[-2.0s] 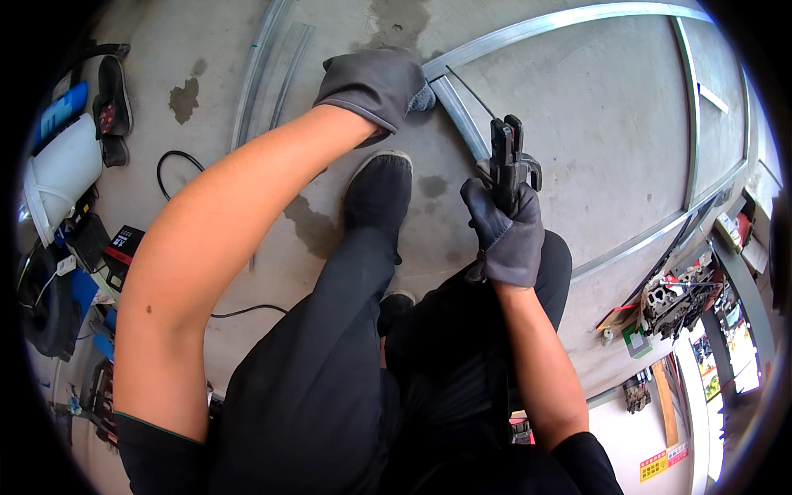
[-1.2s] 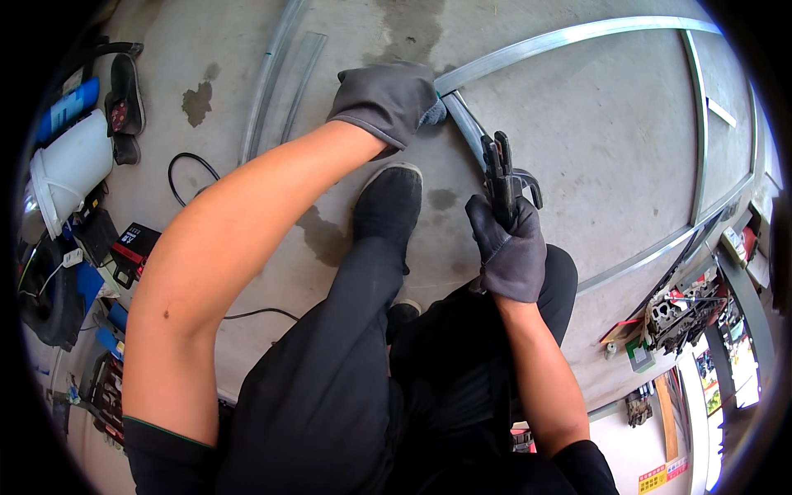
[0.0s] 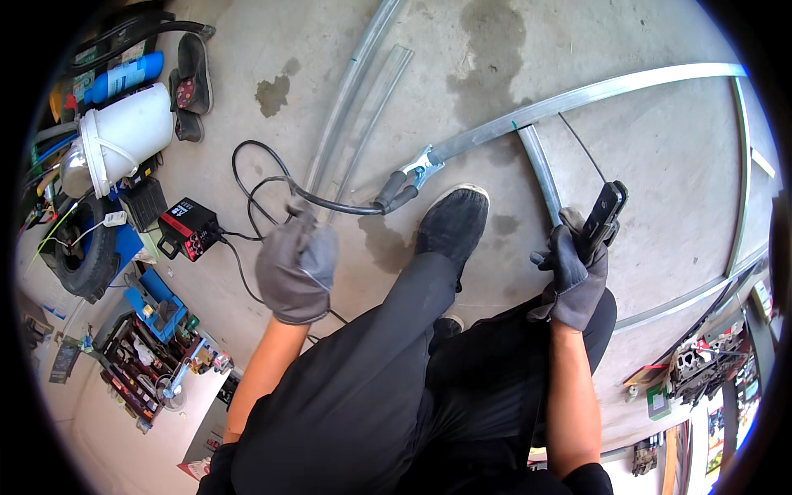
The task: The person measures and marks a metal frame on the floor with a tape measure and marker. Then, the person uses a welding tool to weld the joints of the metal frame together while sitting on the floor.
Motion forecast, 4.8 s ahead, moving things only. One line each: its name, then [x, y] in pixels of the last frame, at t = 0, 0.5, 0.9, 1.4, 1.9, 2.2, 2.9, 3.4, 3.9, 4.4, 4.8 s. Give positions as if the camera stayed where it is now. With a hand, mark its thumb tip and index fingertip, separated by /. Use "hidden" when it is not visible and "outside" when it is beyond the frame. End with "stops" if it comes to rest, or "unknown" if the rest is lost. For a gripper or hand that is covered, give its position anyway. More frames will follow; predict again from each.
black welding electrode holder: [599, 223] [593, 221] [594, 218] [574, 216] [570, 213] [568, 212] [566, 213] [568, 216] [574, 217] [578, 211] [584, 207]
left hand: [321, 225]/[307, 200] [402, 180]/[374, 160] [395, 183]/[385, 165] [398, 184]/[386, 163] [403, 183]/[383, 161] [402, 185]/[389, 167] [400, 183]/[390, 168] [408, 182]/[389, 169] [402, 185]/[391, 169] [404, 180]/[385, 165] [412, 182]/[388, 166]
right hand: [560, 230]/[564, 215] [554, 229]/[560, 213] [554, 227]/[559, 213] [541, 231]/[551, 220] [540, 230]/[551, 222] [541, 230]/[550, 223] [538, 233]/[549, 225] [540, 232]/[549, 224] [544, 233]/[549, 225] [542, 228]/[544, 221] [547, 220]/[546, 216]

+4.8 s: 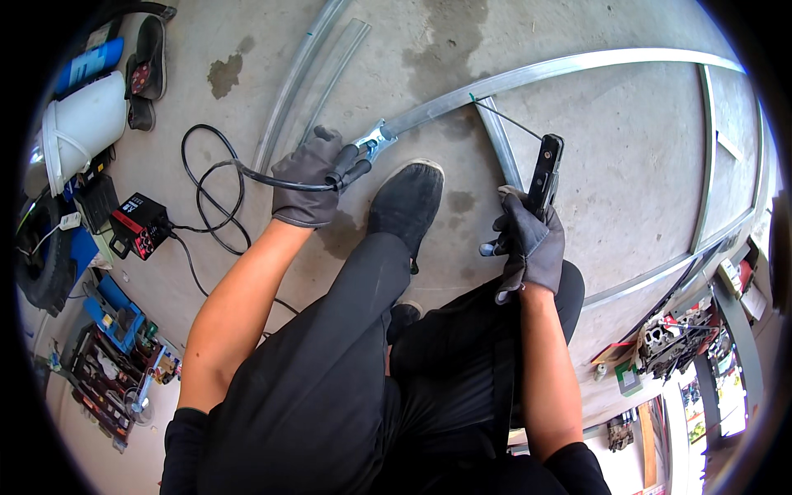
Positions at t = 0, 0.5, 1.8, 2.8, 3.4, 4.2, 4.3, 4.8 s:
black welding electrode holder: [543, 181] [547, 182] [541, 179] [559, 183] [543, 175] [524, 180] [529, 184] [536, 187]
right hand: [504, 195]/[503, 192] [510, 196]/[510, 191] [503, 196]/[502, 190] [523, 193]/[519, 192] [507, 188]/[508, 191] [502, 205]/[516, 197] [503, 205]/[517, 195] [507, 199]/[511, 198]

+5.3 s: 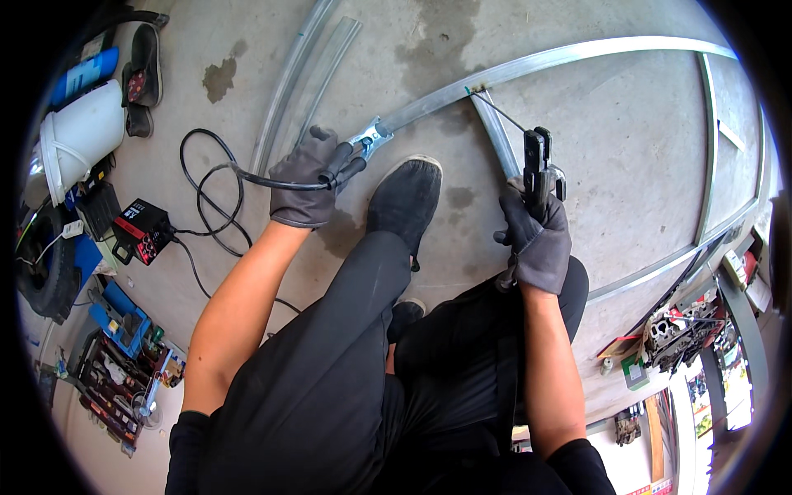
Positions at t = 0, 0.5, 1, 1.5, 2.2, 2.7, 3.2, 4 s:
black welding electrode holder: [537, 174] [536, 175] [566, 176] [544, 172] [549, 170] [556, 170] [544, 172] [557, 169]
right hand: [509, 187]/[511, 195] [509, 189]/[511, 195] [528, 187]/[524, 188] [511, 186]/[509, 195] [513, 183]/[510, 191] [523, 184]/[521, 184] stops

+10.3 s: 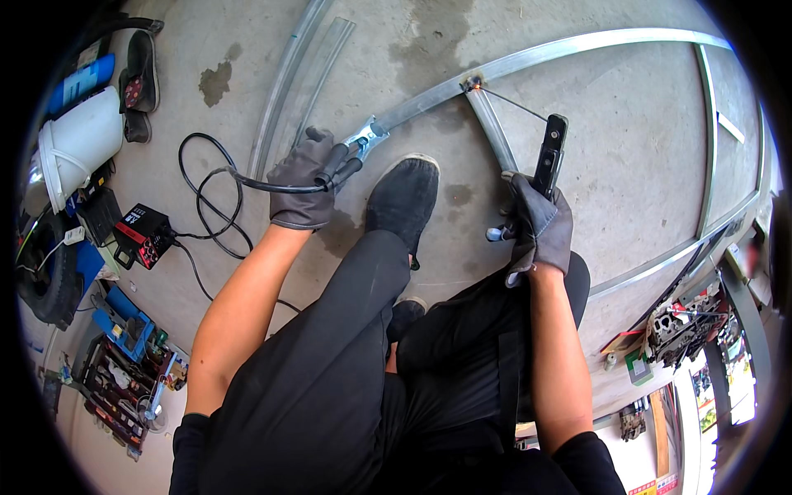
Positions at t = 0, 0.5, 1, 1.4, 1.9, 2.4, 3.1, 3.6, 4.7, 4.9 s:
long square steel frame tube: [544, 52] [542, 52] [542, 51] [543, 52] [568, 46] [543, 52] [544, 52] [544, 52] [542, 53] [587, 42]

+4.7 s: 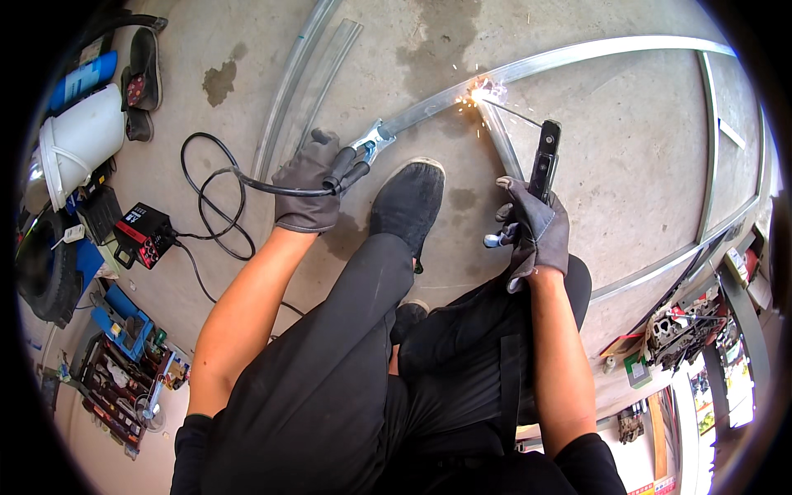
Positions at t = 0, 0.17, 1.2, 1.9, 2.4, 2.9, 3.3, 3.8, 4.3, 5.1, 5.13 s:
black welding electrode holder: [543, 165] [548, 168] [553, 165] [548, 164] [551, 165] [619, 190] [606, 188] stops
long square steel frame tube: [548, 59] [593, 49] [547, 60] [548, 58] [548, 55] [563, 54] [561, 57] [548, 61] stops
right hand: [507, 181]/[506, 184] [512, 182]/[508, 184] [514, 179]/[512, 182] [510, 179]/[508, 186] [513, 178]/[512, 183] [615, 172]/[597, 177] [639, 142]/[645, 141] [561, 69]/[549, 46] [560, 71]/[555, 58] [639, 174]/[639, 176] [629, 187]/[627, 193]

